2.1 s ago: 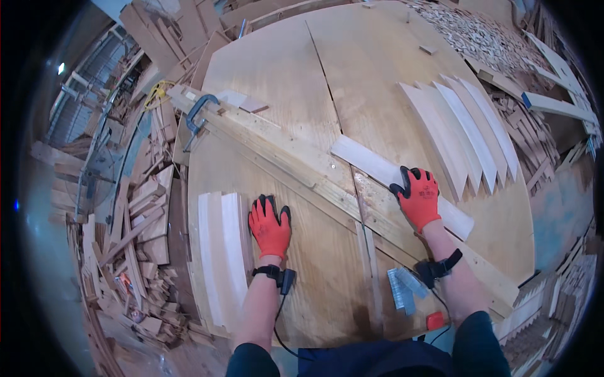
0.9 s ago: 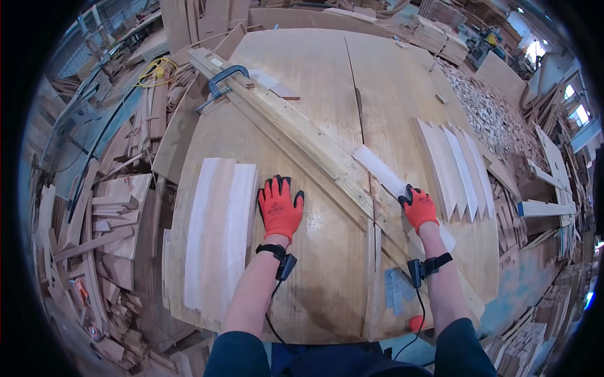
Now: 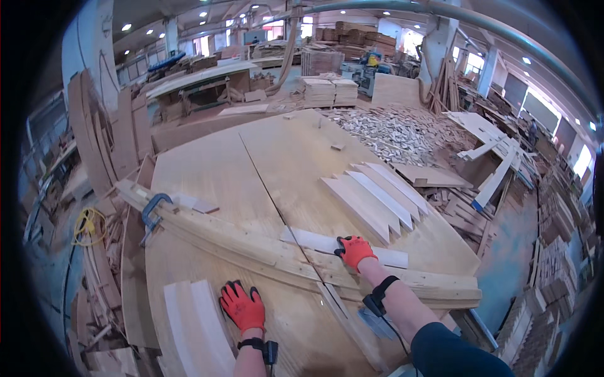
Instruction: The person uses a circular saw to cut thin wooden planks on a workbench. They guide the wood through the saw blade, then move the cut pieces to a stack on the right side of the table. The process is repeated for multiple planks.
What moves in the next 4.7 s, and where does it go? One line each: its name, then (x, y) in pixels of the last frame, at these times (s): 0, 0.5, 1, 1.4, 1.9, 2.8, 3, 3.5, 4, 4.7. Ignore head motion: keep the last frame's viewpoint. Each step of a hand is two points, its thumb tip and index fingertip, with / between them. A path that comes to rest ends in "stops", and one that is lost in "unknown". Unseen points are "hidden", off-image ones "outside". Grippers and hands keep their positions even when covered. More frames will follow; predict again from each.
white wooden plank: (345, 248) (345, 254) (358, 274) (362, 287) (380, 307) (305, 296) (294, 293) (284, 287) (275, 264) (259, 208)
sliding plywood saw table with angled fence: (297, 240) (291, 239) (305, 274) (307, 295) (307, 295) (307, 295) (307, 295) (307, 295) (307, 295) (284, 230)
small triangular wood offcut: hidden (286, 241) (286, 241) (286, 241) (311, 290) hidden hidden hidden hidden hidden
left hand: (252, 292)/(234, 283) (250, 298)/(232, 288) (258, 319)/(240, 309) (278, 339)/(256, 328) (334, 300)/(317, 293) (293, 310)/(280, 293) (293, 307)/(282, 293) (284, 302)/(274, 289) (270, 273)/(261, 262) (257, 215)/(251, 209)
right hand: (338, 253)/(341, 241) (335, 260)/(341, 251) (348, 280)/(356, 266) (364, 303)/(366, 284) (420, 343)/(429, 315) (363, 314)/(361, 295) (354, 310)/(351, 295) (344, 308)/(342, 291) (354, 303)/(355, 296) (326, 236)/(328, 233)

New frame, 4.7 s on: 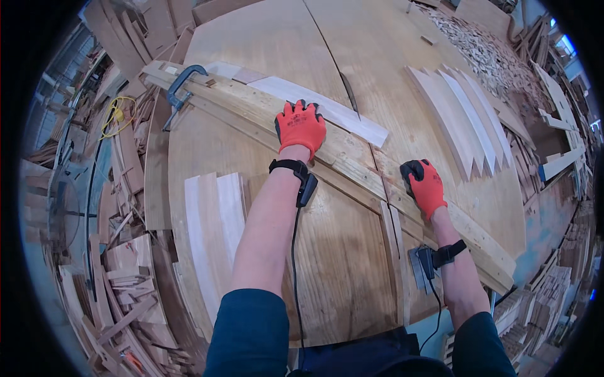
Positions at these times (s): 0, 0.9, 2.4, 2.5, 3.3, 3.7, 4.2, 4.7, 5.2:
white wooden plank: (323, 106) (320, 96) (307, 108) (303, 108) (365, 96) (491, 102) (477, 96) (435, 105) (451, 111)
pale pinkish wooden plank: (232, 226) (232, 226) (232, 226) (232, 226) (230, 266) (216, 258) (280, 199) (314, 172) (356, 126)
sliding plywood saw table with angled fence: (351, 137) (351, 119) (355, 130) stops
left hand: (319, 117)/(310, 104) (319, 100)/(308, 90) (260, 204)/(215, 185) (259, 222)/(212, 204) (232, 253)/(213, 241) (229, 250)/(211, 231) (320, 204)/(318, 168) (363, 162)/(366, 133) (420, 147)/(422, 118)
right hand: (409, 173)/(412, 167) (406, 151)/(408, 147) (348, 102)/(350, 84) (343, 110)/(343, 90) (414, 114)/(409, 93) (509, 124)/(510, 112) (503, 125)/(506, 112) (470, 135)/(474, 117) (437, 164)/(435, 136)

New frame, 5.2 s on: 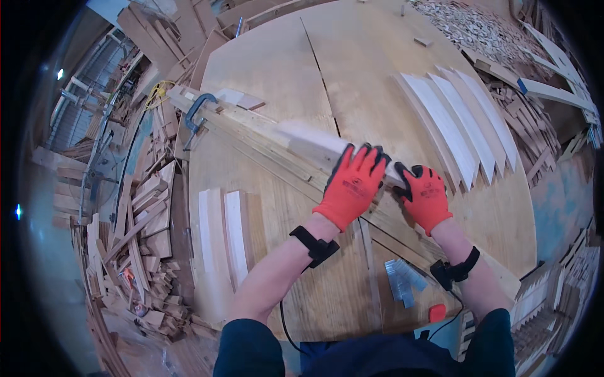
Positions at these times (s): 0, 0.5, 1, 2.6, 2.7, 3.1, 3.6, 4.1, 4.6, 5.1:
pale pinkish wooden plank: (340, 153) (378, 165) (394, 164) (402, 164) (401, 162) (399, 172) (393, 191) (398, 223) (391, 264) (386, 279)
sliding plywood saw table with angled fence: (340, 165) (340, 165) (337, 152) (340, 144) (340, 143) (343, 144) (335, 167) (332, 251) stops
small triangular wood offcut: hidden hidden hidden hidden hidden (328, 170) (328, 170) (328, 170) (335, 227) hidden
left hand: (376, 185)/(379, 157) (280, 193)/(263, 182) (279, 186)/(264, 176) (287, 169)/(273, 157) (288, 169)/(274, 158) (286, 173)/(272, 161) (279, 188)/(266, 176) (282, 242)/(267, 229) (348, 249)/(336, 232) (383, 351)/(389, 348)
right hand: (403, 198)/(404, 169) (405, 191)/(407, 168) (395, 176)/(396, 157) (396, 176)/(401, 162) (396, 175)/(401, 162) (391, 179)/(395, 165) (387, 199)/(394, 183) (389, 235)/(401, 226) (395, 318)/(418, 303) (390, 324)/(410, 310)

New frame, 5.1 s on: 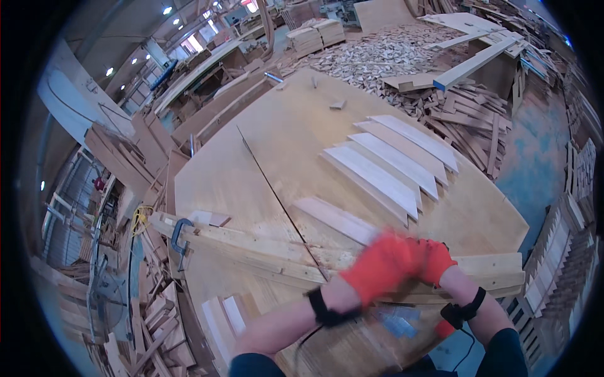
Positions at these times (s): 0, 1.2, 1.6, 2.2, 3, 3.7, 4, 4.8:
pale pinkish wooden plank: (354, 227) (275, 226) (275, 225) (277, 225) (278, 222) (274, 230) (280, 245) (273, 255)
sliding plywood saw table with angled fence: (297, 240) (297, 240) (297, 240) (297, 245) (299, 245) (303, 250) (305, 271) (310, 285)
small triangular wood offcut: hidden hidden hidden hidden hidden (321, 246) (321, 246) (385, 203)
left hand: (394, 275)/(395, 264) (275, 238)/(268, 229) (268, 236)/(262, 228) (270, 238)/(265, 228) (275, 238)/(270, 228) (272, 246)/(267, 235) (274, 262)/(269, 253) (270, 277)/(265, 268)
right hand: (403, 269)/(412, 242) (335, 236)/(320, 221) (333, 240)/(331, 225) (343, 265)/(344, 257) (343, 270)/(344, 262) (338, 277)/(341, 271) (346, 299)/(350, 292) (348, 247)/(351, 237)

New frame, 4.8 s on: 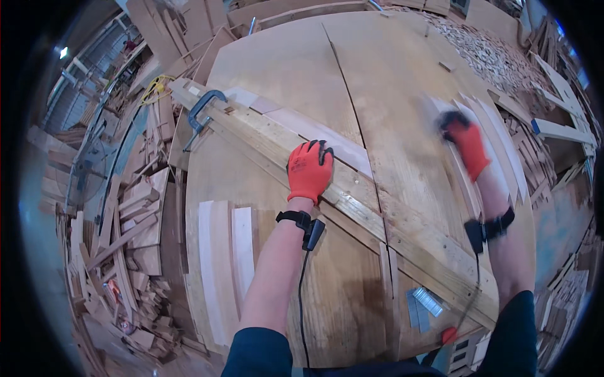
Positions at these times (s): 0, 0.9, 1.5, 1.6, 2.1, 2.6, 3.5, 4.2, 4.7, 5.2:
pale pinkish wooden plank: (321, 138) (324, 134) (495, 124) (488, 135) stops
tan wooden plank: (223, 269) (213, 261) (212, 265) (216, 261) (347, 189) (407, 189) (416, 183) (383, 112) (368, 89) (372, 82)
sliding plywood saw table with angled fence: (361, 179) (355, 175) (355, 175) (355, 175) (355, 175) (355, 175) (350, 165) (337, 106) (324, 82) (320, 71)
left hand: (318, 159)/(311, 149) (236, 271)/(208, 255) (218, 270)/(207, 250) (221, 267)/(214, 244) (388, 224)/(408, 214) (299, 201)/(284, 179) (287, 184)/(273, 169) (285, 120)/(275, 111) (280, 100)/(269, 93) (283, 95)/(274, 87)
right hand: (426, 135)/(426, 129) (359, 161)/(358, 134) (503, 155)/(506, 140) (499, 166)/(501, 152) (429, 222)/(430, 177) (441, 215)/(446, 192) (415, 192)/(414, 173) (389, 124)/(390, 113) (370, 96)/(370, 89) (368, 89)/(368, 83)

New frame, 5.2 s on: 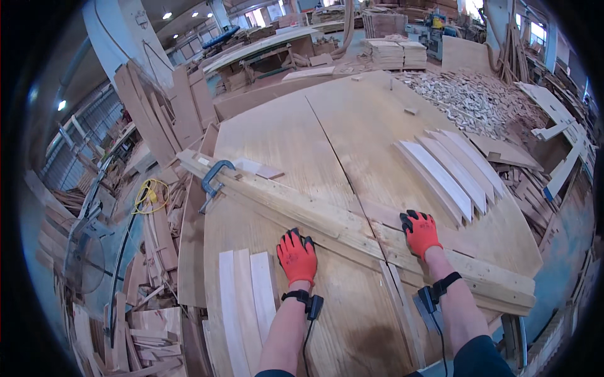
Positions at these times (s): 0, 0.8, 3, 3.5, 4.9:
tan wooden plank: (413, 226) (438, 294) (376, 330) (364, 320) (328, 198)
sliding plywood saw table with angled fence: (349, 207) (383, 290) (395, 353) (395, 353) (354, 222)
left hand: (308, 243)/(294, 231) (314, 312)/(297, 299) (372, 348)/(364, 331) (361, 336)/(351, 320) (328, 207)/(321, 199)
right hand: (406, 229)/(404, 218) (428, 296)/(428, 281) (432, 345)/(432, 323) (419, 340)/(420, 321) (405, 241)/(404, 233)

